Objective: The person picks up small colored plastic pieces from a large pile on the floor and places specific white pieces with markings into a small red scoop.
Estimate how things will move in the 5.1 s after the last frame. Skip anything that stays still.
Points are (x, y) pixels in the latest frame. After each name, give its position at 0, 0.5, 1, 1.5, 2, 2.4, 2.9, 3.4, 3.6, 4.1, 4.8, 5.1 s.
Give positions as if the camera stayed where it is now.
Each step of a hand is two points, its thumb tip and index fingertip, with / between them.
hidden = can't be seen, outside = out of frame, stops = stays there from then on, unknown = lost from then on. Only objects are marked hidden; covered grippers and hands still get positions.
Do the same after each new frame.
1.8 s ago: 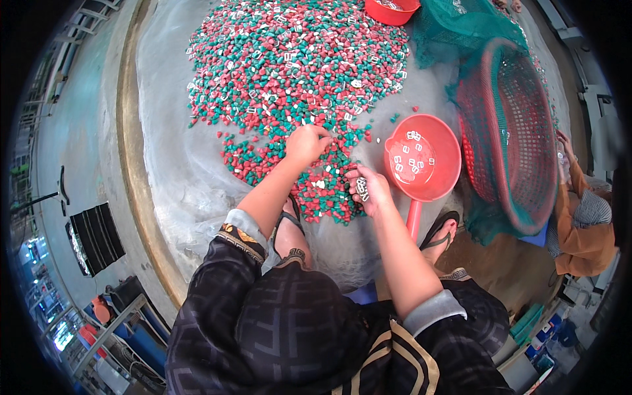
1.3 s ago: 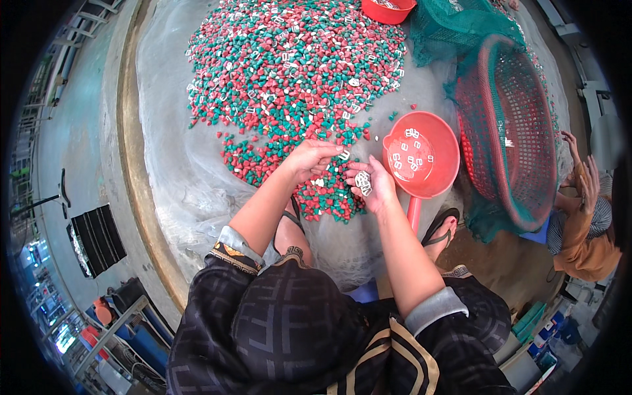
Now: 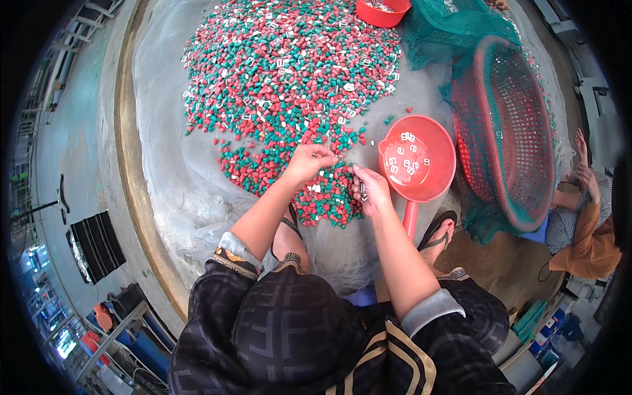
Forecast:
bunch of white buckle pieces: (363, 193) (356, 189) (411, 170) (414, 152) (418, 151) (413, 161) (419, 156) (445, 167) (440, 161) (433, 165) (441, 168) (448, 161)
small bunch of white buckle pieces: hidden hidden (317, 171) (328, 172) (331, 170) (329, 172) (393, 136) (451, 123) (450, 123) (439, 132) (500, 121) hidden
left hand: (337, 160)/(334, 158) (336, 165)/(334, 165) (322, 144)/(341, 154) (324, 139)/(352, 151) (317, 134)/(351, 140) (335, 148)/(351, 145) (405, 102)/(418, 104) (463, 134)/(468, 111) (461, 132)/(468, 118) (450, 126)/(452, 107) (518, 107)/(503, 95) (523, 99)/(504, 88)
right hand: (356, 166)/(352, 172) (344, 165)/(343, 167) (420, 147)/(417, 146) (446, 144)/(420, 126) (451, 142)/(424, 125) (440, 149)/(419, 139) (443, 141)/(427, 135) (459, 141)/(441, 144) (455, 140)/(439, 136) (442, 140)/(434, 140) (448, 150)/(444, 144) (464, 152)/(453, 138)

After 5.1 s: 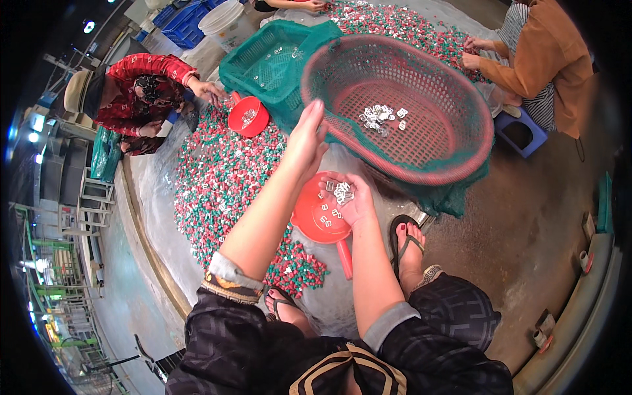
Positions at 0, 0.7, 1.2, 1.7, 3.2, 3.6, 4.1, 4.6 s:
bunch of white buckle pieces: (342, 193) (321, 188) (325, 188) (327, 191) (281, 183) (275, 177) hidden hidden
left hand: (316, 104)/(319, 105) (296, 172)/(310, 163) (305, 178)/(318, 167) (317, 180)/(328, 171) (279, 171)/(282, 164) (263, 172)/(268, 165) (218, 132)/(228, 129) (280, 158)/(279, 152)
right hand: (349, 174)/(332, 174) (342, 163)/(312, 159) (346, 165)/(334, 147) (314, 166)/(309, 149) (363, 166)/(361, 167) (370, 168)/(366, 168) (370, 166)/(367, 167) (382, 192)/(382, 197)

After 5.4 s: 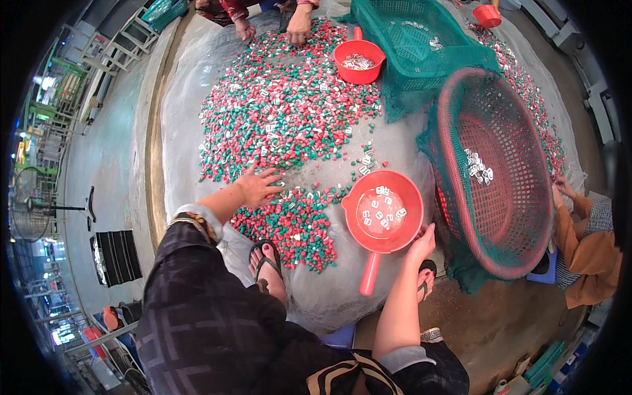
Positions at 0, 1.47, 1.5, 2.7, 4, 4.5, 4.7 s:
left hand: (272, 199)/(285, 186) (305, 187)/(305, 179) (304, 186)/(303, 177) (298, 200)/(298, 194) (325, 173)/(324, 169) (323, 177)/(327, 177) (327, 170)/(340, 179)
right hand: (431, 224)/(420, 222) (345, 203)/(350, 198) (345, 202)/(351, 198) (328, 195)/(328, 193) (363, 193)/(374, 190) (359, 195)/(365, 195) (334, 191)/(336, 184)

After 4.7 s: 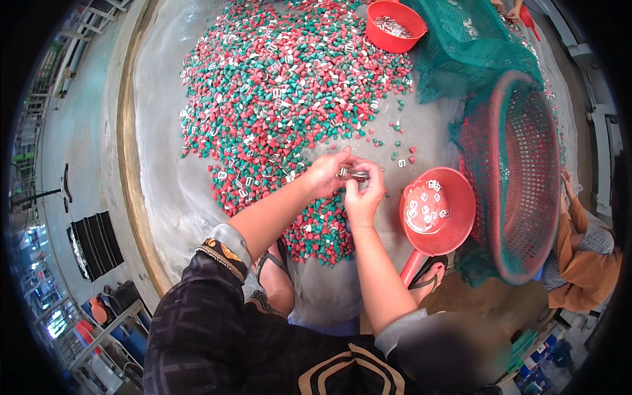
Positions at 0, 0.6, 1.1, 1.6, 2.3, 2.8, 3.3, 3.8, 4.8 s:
few white buckle pieces: (346, 173) (382, 67) hidden hidden hidden hidden hidden hidden hidden
left hand: (347, 149)/(361, 161) (372, 44)/(387, 53) (372, 113)/(381, 106) (367, 141)/(369, 134) (322, 175)/(324, 168) (310, 179)/(314, 171) (283, 165)/(282, 160) (293, 188)/(290, 179) (314, 180)/(327, 195)
right hand: (356, 177)/(360, 169) (382, 174)/(398, 162) (379, 182)/(388, 165) (376, 170)/(376, 162) (336, 183)/(338, 175) (340, 190)/(339, 185) (335, 189)/(342, 188) (369, 199)/(374, 198) (333, 207)/(332, 209)

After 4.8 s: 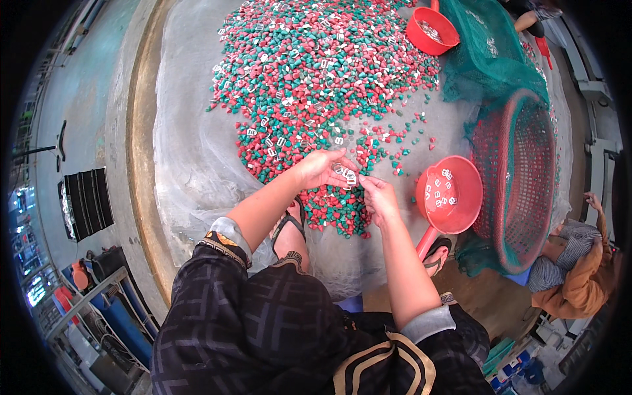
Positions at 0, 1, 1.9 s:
left hand: (345, 150)/(354, 167) (338, 146)/(337, 139) (337, 158)/(337, 151)
right hand: (359, 178)/(357, 181) (358, 181)/(359, 182) (436, 159)/(433, 159)

